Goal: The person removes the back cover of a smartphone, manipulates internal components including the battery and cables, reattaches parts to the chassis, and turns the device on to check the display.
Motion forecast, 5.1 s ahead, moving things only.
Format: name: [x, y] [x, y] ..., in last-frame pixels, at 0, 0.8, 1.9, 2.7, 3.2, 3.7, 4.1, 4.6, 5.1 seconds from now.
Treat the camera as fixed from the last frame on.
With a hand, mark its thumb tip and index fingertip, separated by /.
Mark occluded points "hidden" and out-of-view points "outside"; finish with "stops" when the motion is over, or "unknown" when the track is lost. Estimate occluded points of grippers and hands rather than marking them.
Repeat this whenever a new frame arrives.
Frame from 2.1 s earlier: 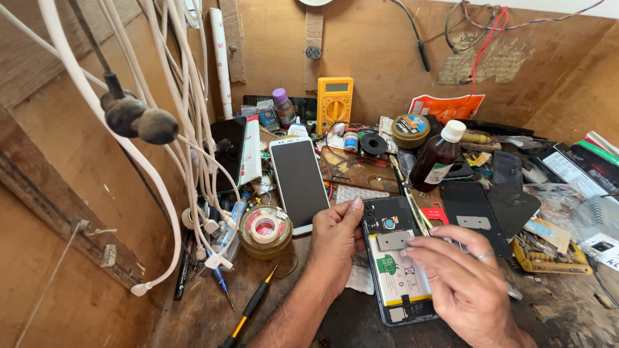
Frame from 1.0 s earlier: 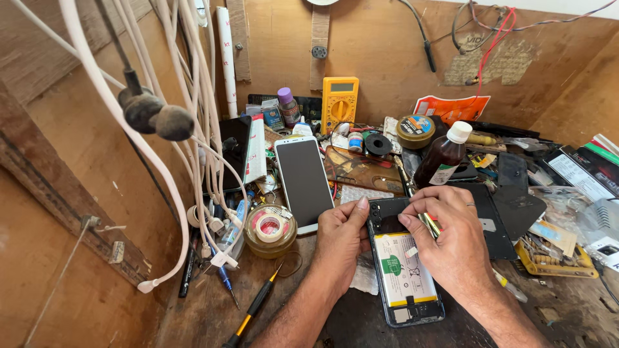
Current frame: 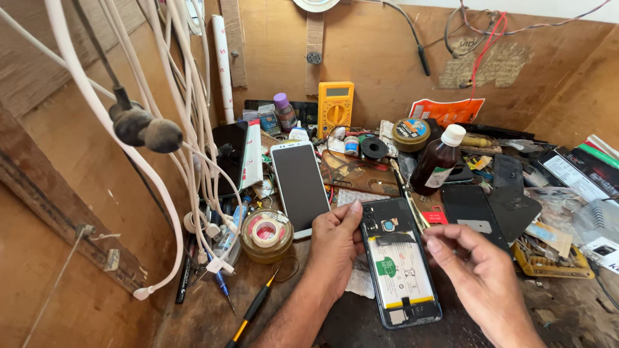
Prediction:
black smartphone with exposed battery: [399, 261] [390, 235] [386, 229] [387, 230] [385, 231] [385, 233] [384, 233] [385, 236] [389, 236]
left hand: [357, 202]/[372, 212] [340, 190]/[368, 196] [351, 201]/[383, 204] [351, 200]/[383, 204] [350, 201]/[379, 205] [351, 200]/[381, 204] [353, 197]/[383, 205] [384, 222]/[385, 206] [388, 224]/[388, 204]
right hand: [433, 244]/[426, 237] [424, 242]/[410, 229] [415, 241]/[404, 227] [415, 241]/[402, 228] [417, 238]/[405, 228] [401, 240]/[414, 198] [397, 250]/[395, 220] [426, 226]/[427, 204] [378, 176]/[372, 177]

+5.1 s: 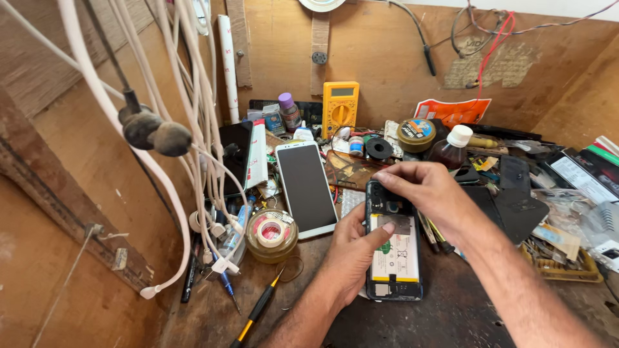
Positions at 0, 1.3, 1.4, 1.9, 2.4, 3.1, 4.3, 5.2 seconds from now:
black smartphone with exposed battery: [394, 240] [394, 237] [394, 238] [376, 221] [402, 211] [403, 222] [392, 222] [404, 228]
left hand: [392, 227]/[392, 207] [390, 222]/[391, 205] [391, 224]/[392, 206] [324, 182]/[368, 180] [361, 178]/[370, 181] [367, 176]/[369, 171] [363, 178]/[364, 173] [368, 180]/[368, 173]
right hand: [383, 180]/[376, 180] [427, 204]/[414, 197] [423, 206]/[413, 199] [374, 281]/[391, 231] [438, 241]/[418, 227] [417, 227]/[424, 210] [400, 222]/[397, 197] [433, 244]/[439, 231]

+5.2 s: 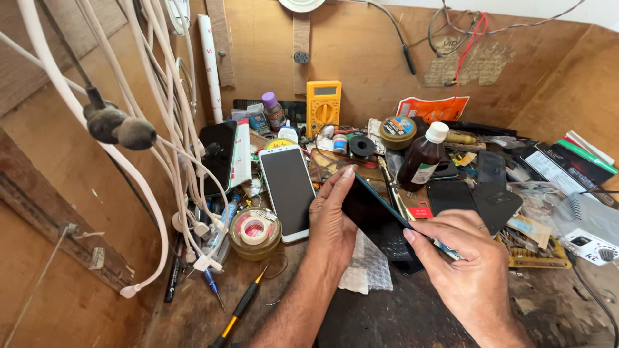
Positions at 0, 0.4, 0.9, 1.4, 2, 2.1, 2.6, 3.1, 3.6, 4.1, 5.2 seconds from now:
black smartphone with exposed battery: [384, 221] [383, 220] [387, 220] [385, 223] [382, 224] [381, 223] [381, 223] [382, 224] [382, 225] [380, 222] [392, 232]
left hand: [349, 175]/[350, 168] [349, 173]/[349, 168] [349, 174]/[350, 167] [351, 173]/[351, 168] [347, 174]/[349, 169] [346, 174]/[347, 169] [346, 174]/[348, 170] [349, 175]/[351, 169] [349, 176]/[351, 170] [348, 174]/[351, 170] [337, 180]/[351, 171]
right hand: [411, 236]/[417, 223] [407, 234]/[412, 219] [433, 263]/[441, 243] [428, 258]/[434, 243] [416, 249]/[423, 234] [415, 250]/[422, 235] [409, 243]/[414, 230] [405, 240]/[410, 224] [397, 230]/[401, 210] [394, 232]/[396, 210] [409, 278]/[393, 218]

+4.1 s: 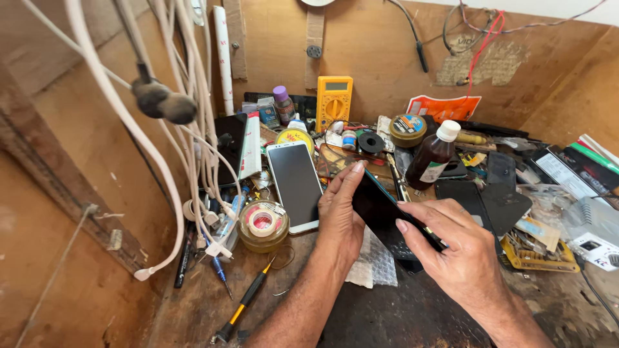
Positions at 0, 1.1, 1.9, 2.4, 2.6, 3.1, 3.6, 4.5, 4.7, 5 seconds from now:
black smartphone with exposed battery: [389, 217] [399, 228] [403, 228] [399, 224] [398, 221] [395, 212] [404, 191] [388, 211] stops
left hand: [358, 168]/[360, 165] [346, 174]/[360, 166] [360, 180]/[368, 168] [354, 174]/[361, 163] [351, 172]/[361, 161] [367, 176]/[398, 179] [397, 206]/[395, 188] [374, 208]/[376, 192] [381, 205]/[380, 193] [379, 205]/[380, 194]
right hand: [403, 227]/[406, 205] [416, 273]/[401, 214] [433, 223]/[419, 214] [433, 219]/[416, 210] [429, 223]/[412, 212] [425, 218]/[408, 208] [430, 211]/[420, 195] [405, 209]/[403, 193] stops

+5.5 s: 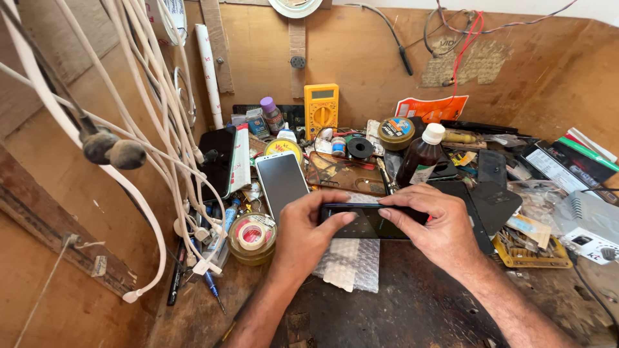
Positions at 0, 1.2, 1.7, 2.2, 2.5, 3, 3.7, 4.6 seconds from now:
left hand: [350, 218]/[347, 200] [338, 162]/[343, 163] [340, 164]/[342, 167] [336, 164]/[339, 164] [337, 165]/[339, 164] [341, 166]/[342, 168] stops
right hand: [385, 215]/[386, 201] [365, 202]/[365, 182] [361, 192]/[362, 175] [353, 183]/[353, 171] [349, 181]/[346, 164] [404, 207]/[398, 196] [384, 223]/[387, 211] [375, 218]/[374, 198]

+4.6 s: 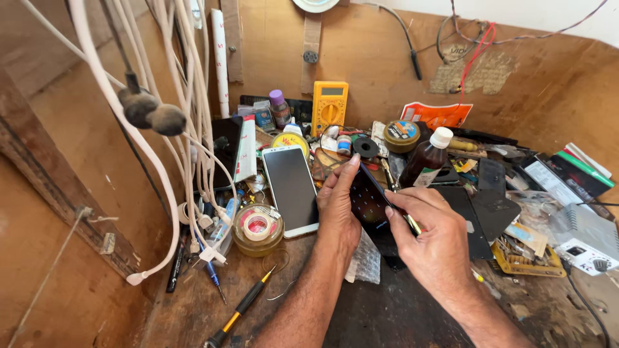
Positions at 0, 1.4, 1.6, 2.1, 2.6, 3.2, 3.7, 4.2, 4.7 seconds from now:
black smartphone with exposed battery: [379, 215] [390, 214] [392, 214] [389, 215] [393, 217] [394, 217] [393, 218] [388, 218] [383, 218]
right hand: [388, 214]/[389, 194] [432, 251]/[433, 233] [430, 249]/[433, 234] [420, 243]/[427, 231] [429, 259]/[440, 238] [439, 260]/[447, 247] [430, 262]/[441, 243] [416, 251]/[420, 230] [398, 229]/[400, 206]

